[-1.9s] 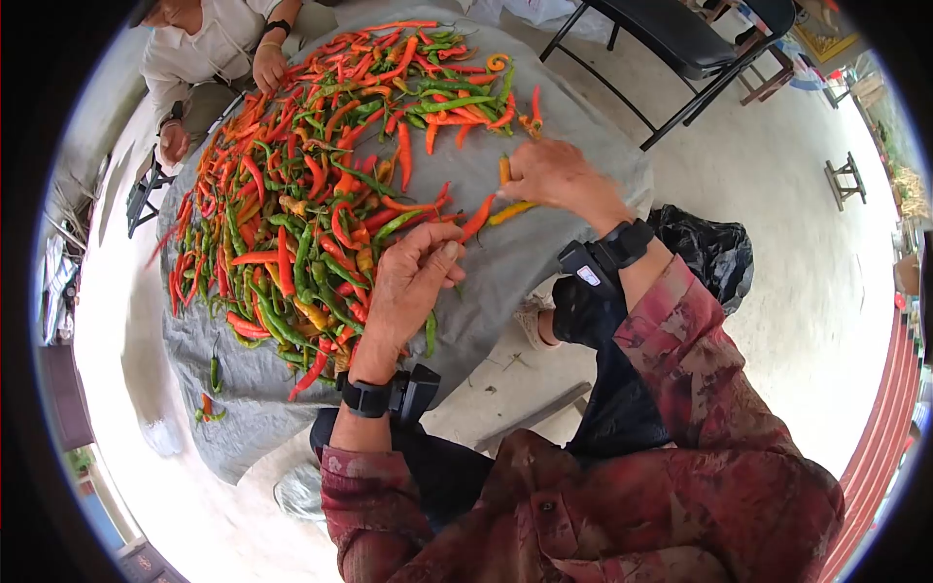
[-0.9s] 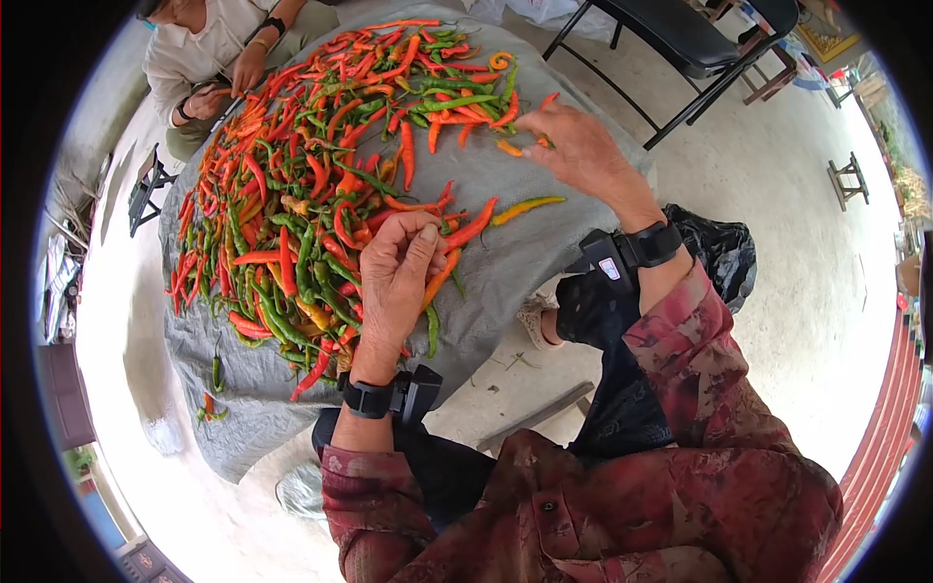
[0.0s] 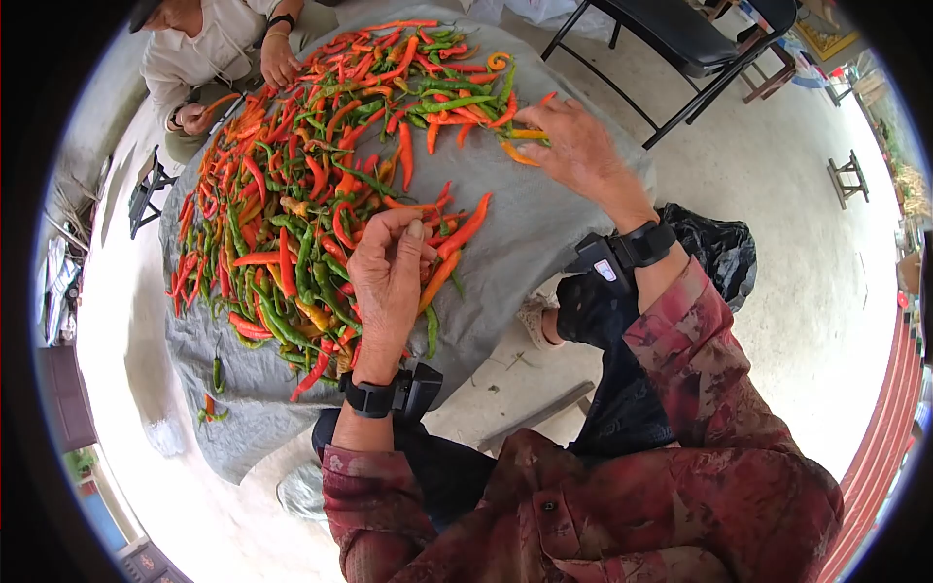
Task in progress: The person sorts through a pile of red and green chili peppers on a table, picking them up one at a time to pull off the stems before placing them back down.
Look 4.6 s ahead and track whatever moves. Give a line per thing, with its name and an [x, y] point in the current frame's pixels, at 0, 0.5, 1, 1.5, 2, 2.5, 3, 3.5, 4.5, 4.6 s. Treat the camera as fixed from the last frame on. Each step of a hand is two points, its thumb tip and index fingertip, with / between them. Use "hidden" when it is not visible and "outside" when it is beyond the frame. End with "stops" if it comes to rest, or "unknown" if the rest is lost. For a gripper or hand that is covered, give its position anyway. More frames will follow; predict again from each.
slender yellow-green chili: [525, 134] [548, 126] stops
tapered red chili: [466, 227] [459, 216] [520, 142] stops
thick orange chili: hidden hidden hidden [448, 213] [430, 210] [461, 176] [487, 150] [517, 156] [517, 156] hidden
green chili: hidden hidden hidden hidden hidden hidden [472, 184] [359, 211] hidden hidden
thin orange chili: hidden [408, 205] [408, 205] [408, 205] [408, 205] [408, 205] [408, 205] [408, 205] [408, 205] [427, 192]
left hand: [416, 224]/[421, 216] [432, 236]/[428, 222] [411, 237]/[412, 224] [426, 247]/[423, 230] [428, 215]/[413, 193] [448, 256]/[447, 233] [435, 272]/[432, 259] [391, 224]/[400, 220] [370, 250]/[372, 234] [374, 251]/[375, 235]
right hand: [531, 141]/[533, 124] [487, 219]/[478, 204] [484, 180]/[477, 161] [468, 164]/[472, 163] [438, 200]/[429, 171] [498, 159]/[490, 143] [506, 180]/[497, 170] [424, 244]/[426, 217] [464, 203]/[456, 193] [471, 195]/[464, 182]

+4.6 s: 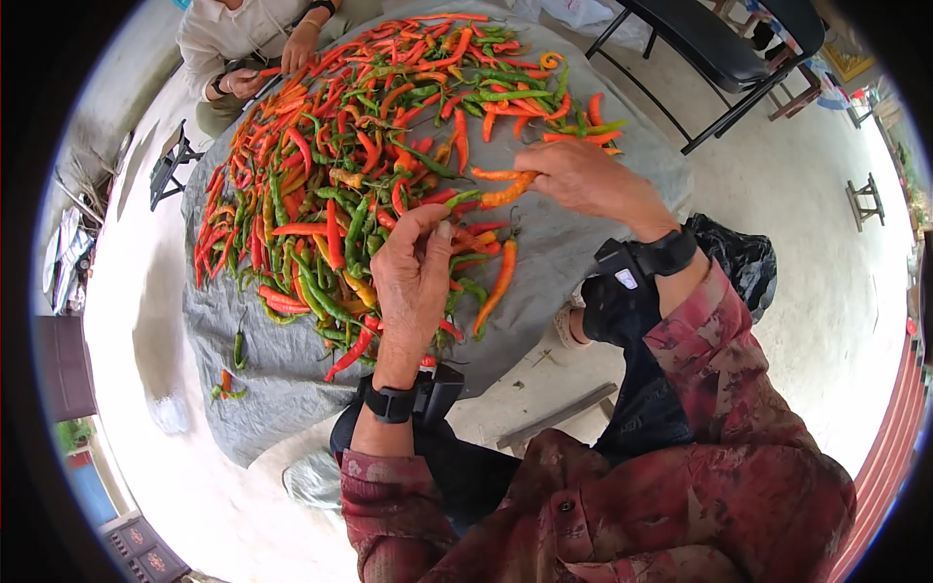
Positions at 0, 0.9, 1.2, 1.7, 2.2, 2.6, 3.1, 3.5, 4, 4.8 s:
wrinkled orange chili: [504, 192] [540, 131] [592, 144] [592, 144] [592, 144] hidden hidden hidden hidden hidden
thin orange chili: [496, 175] [464, 199] [481, 200] [556, 119] [572, 177] hidden hidden hidden hidden hidden
straight red chili: hidden [480, 228] [501, 235] [484, 230] [561, 125] [585, 132] stops
long orange chili: [500, 284] [500, 284] [500, 284] [500, 284] [500, 284] [515, 253] [527, 193] [521, 171] [535, 133] [535, 133]
left hand: [442, 226]/[441, 211] [434, 192]/[446, 190] [458, 192]/[478, 188] [431, 194]/[452, 188] [473, 213]/[476, 215] [509, 265]/[511, 244] [458, 224]/[452, 214] [389, 217]/[384, 206] [392, 241]/[391, 230] [433, 234]/[433, 223]
right hand: [535, 183]/[529, 170] [545, 168]/[547, 156] [508, 192]/[506, 176] [554, 158]/[565, 143] [562, 145]/[569, 130] [522, 176]/[536, 178] [519, 172]/[530, 170] [514, 119]/[520, 93] [432, 170]/[405, 145] [552, 170]/[545, 141]

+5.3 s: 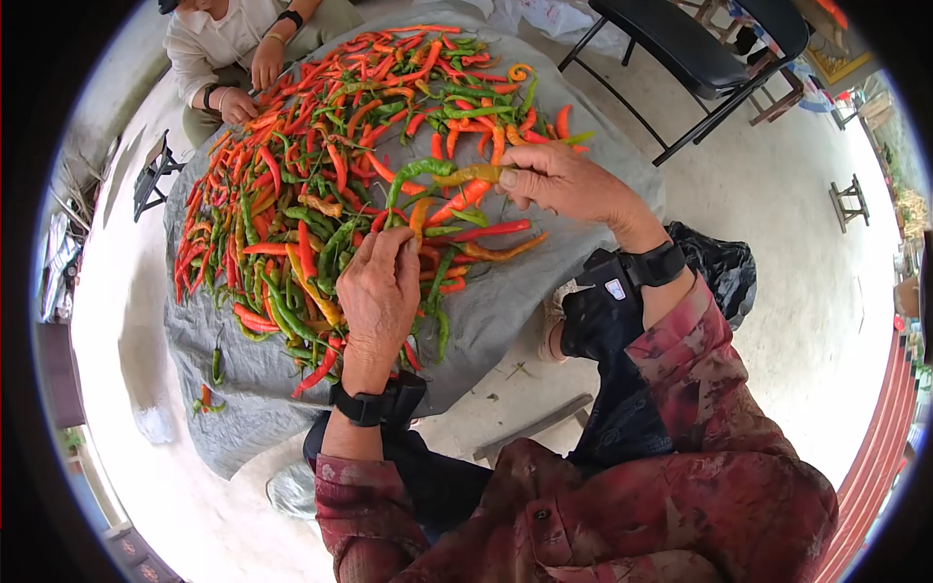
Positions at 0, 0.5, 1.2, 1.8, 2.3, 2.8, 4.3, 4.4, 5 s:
long olive-yellow chili: [471, 175] [392, 219] [491, 127] hidden hidden hidden hidden hidden hidden
bunch of twisted green chilies: [415, 173] [447, 188] [447, 188] [436, 193] [458, 147] [489, 133] [438, 161] [420, 185] [428, 191]
plump orange-red chili: [461, 201] [461, 201] [461, 201] [461, 201] [461, 201] [431, 240] [359, 261] [383, 261] [431, 286]
left hand: [411, 243]/[407, 236] [419, 239]/[429, 223] [442, 251]/[445, 257] [434, 260]/[430, 249] [433, 270]/[427, 252] [426, 257]/[416, 241] [426, 234]/[430, 256] [444, 249]/[436, 264] [469, 264]/[454, 273]
right hand: [498, 181]/[503, 191] [430, 261]/[433, 239] [512, 108]/[499, 130] [452, 198]/[445, 175] [463, 147]/[459, 137] [495, 136]/[477, 124] [446, 180]/[455, 159] [432, 207]/[435, 184] [434, 213]/[445, 205]

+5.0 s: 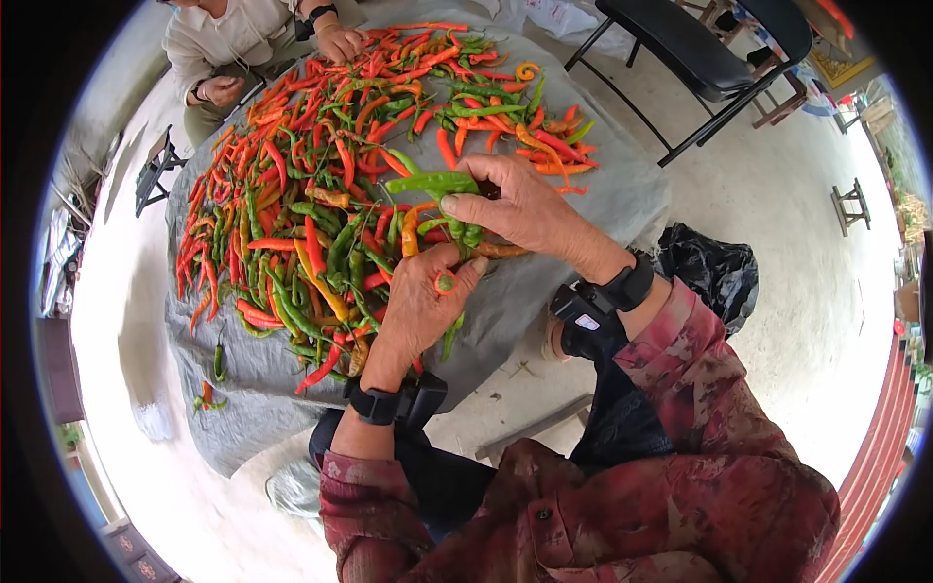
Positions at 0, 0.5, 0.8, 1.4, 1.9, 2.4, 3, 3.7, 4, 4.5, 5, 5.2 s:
bunch of twisted green chilies: [440, 187] [484, 117] [509, 120] hidden hidden hidden hidden hidden hidden hidden hidden hidden
plump orange-red chili: [445, 281] [418, 263] [418, 237] [539, 266] [554, 144] hidden hidden hidden hidden hidden hidden hidden
curved light green chili: hidden hidden hidden [470, 298] [470, 298] [470, 298] [481, 235] [507, 187] [595, 114] [560, 117] [539, 110] [507, 115]
long dark green chili: hidden hidden hidden hidden hidden hidden hidden hidden [457, 144] [430, 151] [384, 156] [372, 154]
long red chili: hidden hidden hidden hidden hidden hidden hidden hidden [549, 187] [484, 184] [434, 186] [428, 184]
brownish-orange chili: hidden hidden hidden hidden hidden hidden hidden hidden [560, 205] [498, 207] [437, 209] [426, 211]
left hand: [479, 262]/[463, 270] [464, 254]/[463, 256] [460, 252]/[452, 240] [468, 266]/[450, 246] [300, 221]/[301, 205] unknown
right hand: [445, 210]/[455, 202] [488, 137]/[502, 120] [422, 257]/[417, 233] [533, 261]/[529, 259] [540, 140]/[545, 131] [485, 270]/[454, 250] [488, 208]/[483, 185] [505, 182]/[480, 172] [543, 131]/[526, 136] [487, 134]/[481, 129] [509, 109]/[474, 121] [474, 165]/[484, 166]

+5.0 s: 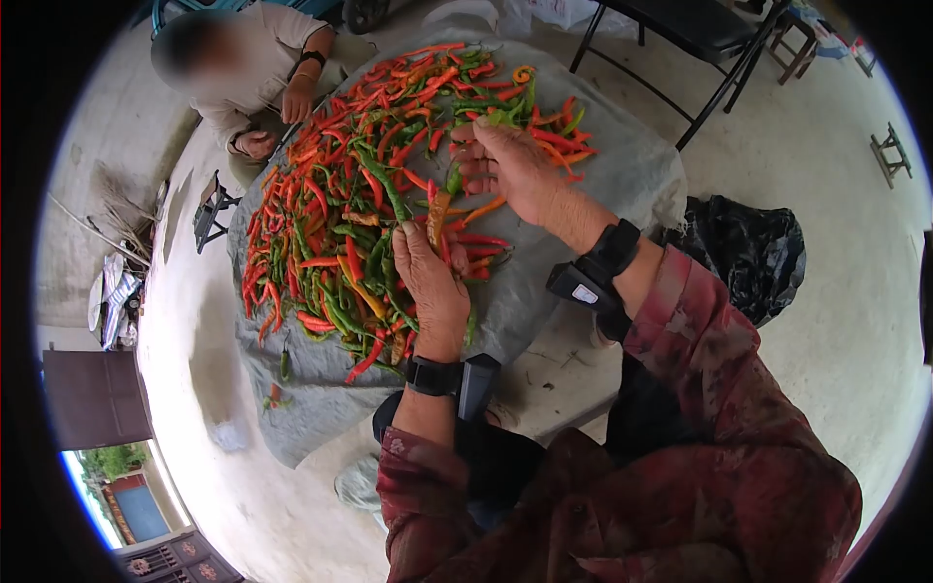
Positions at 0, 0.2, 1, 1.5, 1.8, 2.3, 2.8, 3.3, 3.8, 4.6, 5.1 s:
long dark green chili: [386, 182] [375, 183] [403, 168] [400, 173] [404, 169] [447, 173] hidden hidden hidden hidden hidden
long red chili: [432, 198] [424, 198] [448, 199] [446, 205] [451, 198] hidden hidden hidden hidden hidden hidden
brownish-orange chili: [437, 217] [426, 220] [456, 217] hidden hidden hidden hidden hidden hidden hidden hidden
glossy crooked red chili: hidden hidden hidden hidden hidden hidden hidden hidden [488, 185] [465, 200] [505, 146]
shriveled orange chili: hidden hidden hidden hidden hidden hidden hidden hidden [475, 211] [442, 217] [483, 174]
left hand: [408, 222]/[434, 226] [389, 222]/[417, 227] [417, 211]/[431, 220] [409, 216]/[425, 217] [418, 215]/[434, 212] [432, 223]/[457, 222] [383, 228]/[398, 215] [378, 237]/[394, 225] [398, 235]/[410, 223] [462, 229]/[451, 214] [426, 231]/[427, 219]
right hand: [479, 122]/[457, 138] [472, 173]/[485, 172] [467, 183]/[457, 191] [488, 177]/[492, 162] [448, 182]/[451, 207] [475, 167]/[484, 160] [467, 212]/[475, 197] [476, 262]/[479, 248] [489, 189]/[492, 180] [470, 203]/[460, 190] [502, 141]/[506, 145]

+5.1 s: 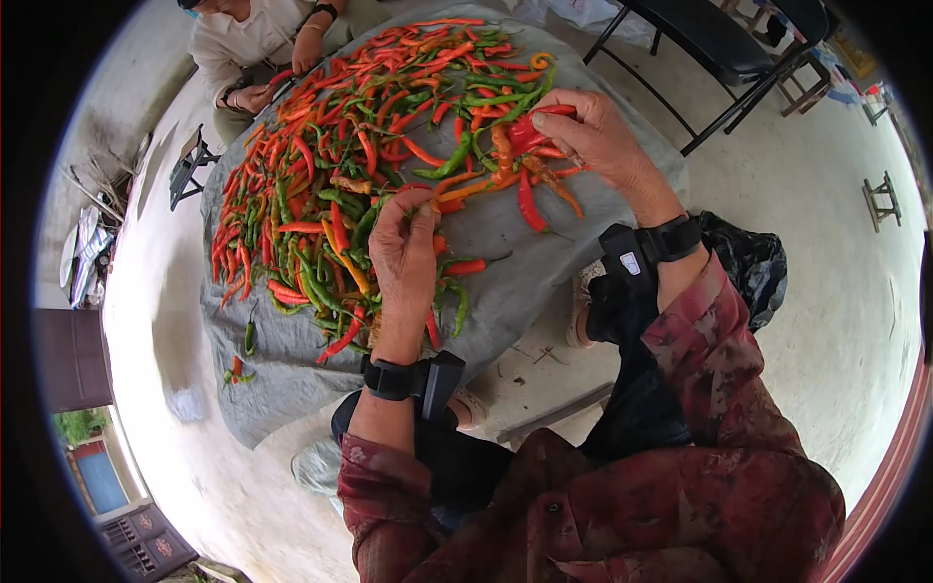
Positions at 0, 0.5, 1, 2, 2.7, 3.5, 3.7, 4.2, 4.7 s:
glossy crooked red chili: [534, 125] [491, 176] [481, 174] [492, 220] [546, 136] hidden hidden hidden hidden
shriveled orange chili: [501, 152] [457, 187] [444, 191] hidden [447, 185] hidden hidden hidden hidden
short light green chili: hidden hidden hidden hidden [398, 179] [415, 194] [446, 180] [551, 87] hidden
left hand: [430, 204]/[431, 191] [463, 207]/[461, 200] [472, 206]/[465, 194] [446, 194]/[444, 192] [458, 214]/[443, 189] [430, 207]/[414, 174] [458, 208]/[427, 167] [409, 201]/[428, 207] [412, 210]/[422, 204]
right hand: [530, 120]/[530, 125] [489, 170]/[492, 167] [487, 158]/[484, 167] [494, 223]/[517, 209] [454, 205]/[467, 202] [558, 123]/[586, 127] [480, 183]/[504, 186] [555, 94]/[542, 111] [536, 140]/[553, 135]

